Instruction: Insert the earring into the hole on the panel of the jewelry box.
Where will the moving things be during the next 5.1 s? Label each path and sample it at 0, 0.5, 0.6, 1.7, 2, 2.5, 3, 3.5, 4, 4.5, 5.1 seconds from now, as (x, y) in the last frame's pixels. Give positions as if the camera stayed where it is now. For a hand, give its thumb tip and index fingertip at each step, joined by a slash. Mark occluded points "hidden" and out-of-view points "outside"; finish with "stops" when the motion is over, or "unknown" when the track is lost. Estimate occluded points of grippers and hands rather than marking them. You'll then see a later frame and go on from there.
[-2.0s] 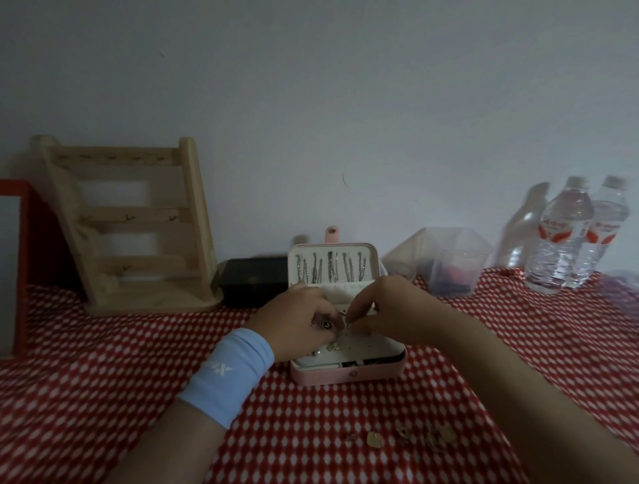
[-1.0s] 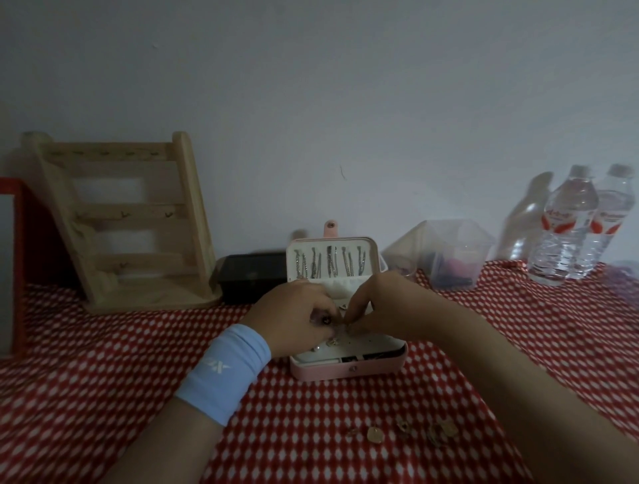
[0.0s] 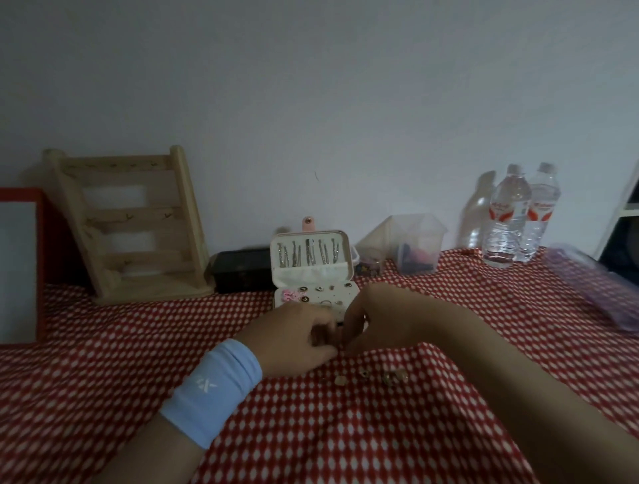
black square earring with gold back: (340, 380) (332, 353) (333, 340) (324, 238) (335, 242) (329, 248) (355, 288) (356, 294) (354, 296) (352, 296) (355, 301)
black square earring with gold back: (401, 375) (401, 375) (401, 375) (401, 375) (401, 375) (401, 375) (401, 375) (401, 375) (401, 375) (401, 375) (387, 342)
left hand: (341, 348)/(336, 345) (334, 361)/(335, 359) (332, 347)/(334, 348) (325, 234)/(333, 242) (331, 242)/(339, 247) (327, 249)/(333, 255) (341, 284)/(346, 282) (347, 295)/(352, 295) (345, 298)/(352, 299) (350, 298)/(356, 300) (377, 348)/(389, 344)
right hand: (344, 347)/(339, 342) (336, 351)/(330, 354) (336, 335)/(333, 343) (329, 240)/(326, 237) (341, 246)/(334, 238) (335, 251)/(331, 249) (360, 290)/(348, 288) (357, 294)/(346, 293) (357, 296)/(345, 295) (353, 299)/(345, 296) (405, 375)/(388, 368)

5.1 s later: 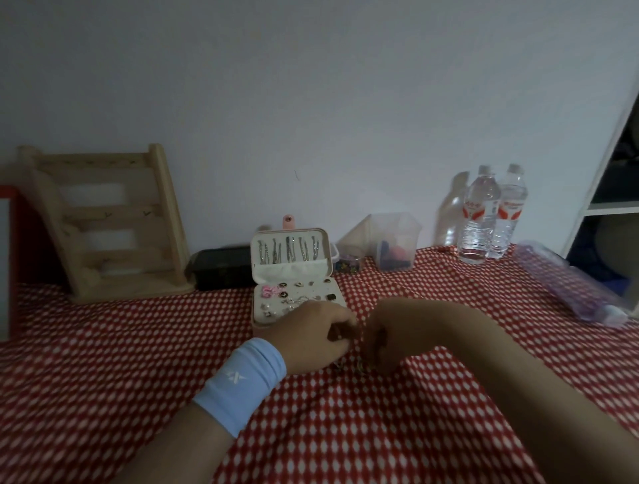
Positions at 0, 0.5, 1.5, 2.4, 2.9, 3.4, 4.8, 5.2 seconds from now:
black square earring with gold back: (360, 333) (350, 309) (328, 276) (332, 297) (332, 299) (333, 300) stops
long silver loop earring: (361, 369) (361, 369) (361, 369) (361, 369) (361, 369) (361, 369) (325, 279) (313, 264)
left hand: (350, 339)/(362, 335) (348, 311)/(350, 301) (322, 281)/(326, 277) (315, 293)/(322, 288) (321, 301)/(331, 300) (322, 301)/(329, 299) (318, 295)/(316, 282) (308, 268)/(310, 265)
right hand: (377, 364)/(361, 359) (356, 311)/(347, 308) (334, 273)/(329, 275) (337, 300)/(328, 293) (336, 302)/(327, 295) (337, 305)/(328, 296) (330, 276)/(324, 279) (320, 259)/(316, 257)

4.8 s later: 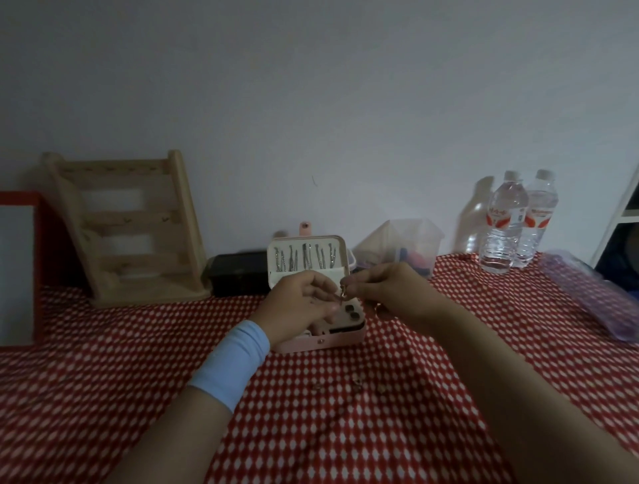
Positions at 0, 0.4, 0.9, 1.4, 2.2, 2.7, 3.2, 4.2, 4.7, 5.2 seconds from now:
long silver loop earring: (344, 291) (331, 275) (319, 270) (326, 293) (314, 312) (317, 316) stops
silver twisted earring: (357, 379) (357, 379) (357, 379) (357, 379) (357, 379) (357, 379) (343, 334) (319, 257) (311, 261) (308, 253)
left hand: (337, 308)/(335, 294) (326, 279)/(328, 275) (315, 272)/(319, 272) (316, 292)/(322, 289) (306, 300)/(315, 301) (325, 322)/(327, 321) (327, 376)/(326, 374) (316, 254)/(321, 264) (308, 257)/(315, 261) (309, 256)/(317, 258)
right hand: (350, 289)/(343, 291) (339, 270)/(334, 268) (326, 270)/(322, 269) (335, 293)/(327, 291) (319, 317)/(313, 312) (337, 318)/(330, 315) (350, 377)/(343, 375) (322, 260)/(322, 261) (321, 264)/(317, 254) (311, 255)/(311, 253)

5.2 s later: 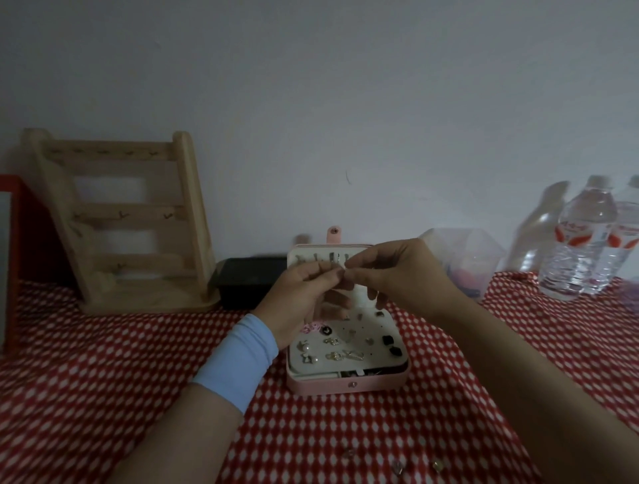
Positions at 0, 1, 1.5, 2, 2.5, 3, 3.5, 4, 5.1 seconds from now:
silver twisted earring: (342, 269) (347, 329) (348, 327) (351, 336) (354, 346) stops
small round gold earring: (437, 465) (437, 465) (437, 465) (437, 465) (417, 417) (396, 370) (389, 369) (383, 365) (388, 291)
left hand: (341, 272)/(352, 275) (324, 313)/(344, 319) (333, 318)/(349, 324) (350, 352)/(364, 354) (405, 457)/(402, 439) (391, 376)/(401, 366) (379, 374)/(393, 361) (378, 364)/(379, 360) (376, 292)/(385, 288)
right hand: (347, 273)/(346, 270) (350, 324)/(337, 321) (354, 315)/(341, 319) (376, 365)/(361, 364) (430, 471)/(413, 458) (405, 369)/(398, 362) (393, 369)/(393, 352) (387, 365)/(374, 353) (391, 297)/(386, 282)

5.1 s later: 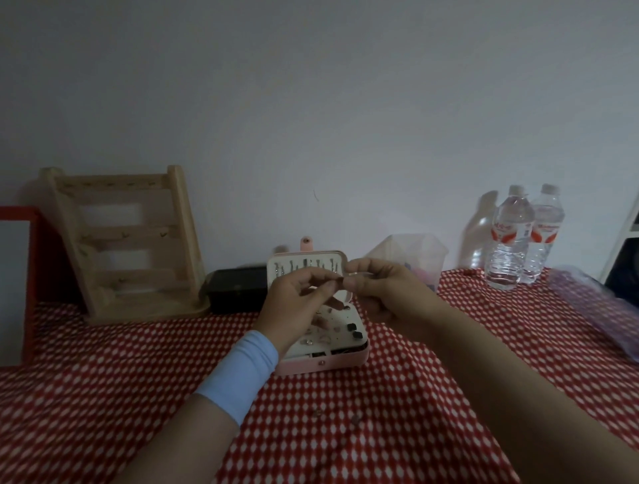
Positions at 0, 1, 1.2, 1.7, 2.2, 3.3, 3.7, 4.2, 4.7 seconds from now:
small round gold earring: (340, 281) (345, 309) (345, 310) (346, 308) (347, 308) (348, 313) stops
small rose-gold stud earring: (318, 412) (318, 412) (318, 412) (318, 412) (318, 412) (318, 412) (316, 416) (309, 348) (308, 336)
left hand: (333, 284)/(340, 280) (332, 295)/(343, 299) (329, 300)/(344, 306) (334, 306)/(349, 307) (336, 307)/(350, 309) (328, 355)/(330, 357) (315, 413)/(315, 412) (303, 349)/(313, 352) (302, 333)/(315, 340)
right hand: (344, 286)/(340, 275) (351, 309)/(343, 306) (350, 309)/(342, 306) (352, 309)/(345, 307) (353, 307)/(346, 305) (338, 351)/(329, 347) (319, 415)/(312, 406) (315, 355)/(310, 349) (316, 337)/(315, 345)

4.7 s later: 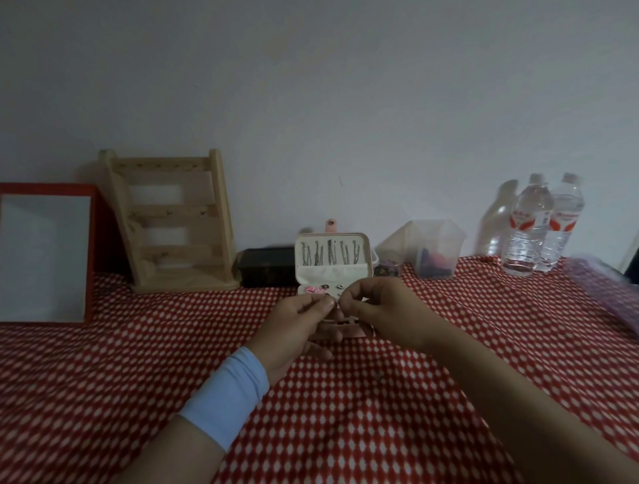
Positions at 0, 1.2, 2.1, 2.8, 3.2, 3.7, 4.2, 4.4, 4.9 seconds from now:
small rose-gold stud earring: (336, 302) (350, 251) (350, 260) (354, 285) (351, 289) (353, 264) (352, 258) (355, 265) (353, 288)
left hand: (332, 298)/(343, 306) (350, 252)/(351, 249) (347, 266)/(350, 264) (345, 281)/(351, 283) (347, 283)/(351, 286) (350, 267)/(354, 264) (353, 260)/(352, 261) (353, 269)/(354, 269) (347, 283)/(352, 288)
right hand: (344, 303)/(343, 310) (352, 251)/(352, 250) (355, 262)/(354, 258) (359, 285)/(352, 284) (355, 287)/(351, 287) (357, 264)/(354, 271) (357, 258)/(354, 260) (358, 264)/(355, 265) (356, 284)/(350, 286)

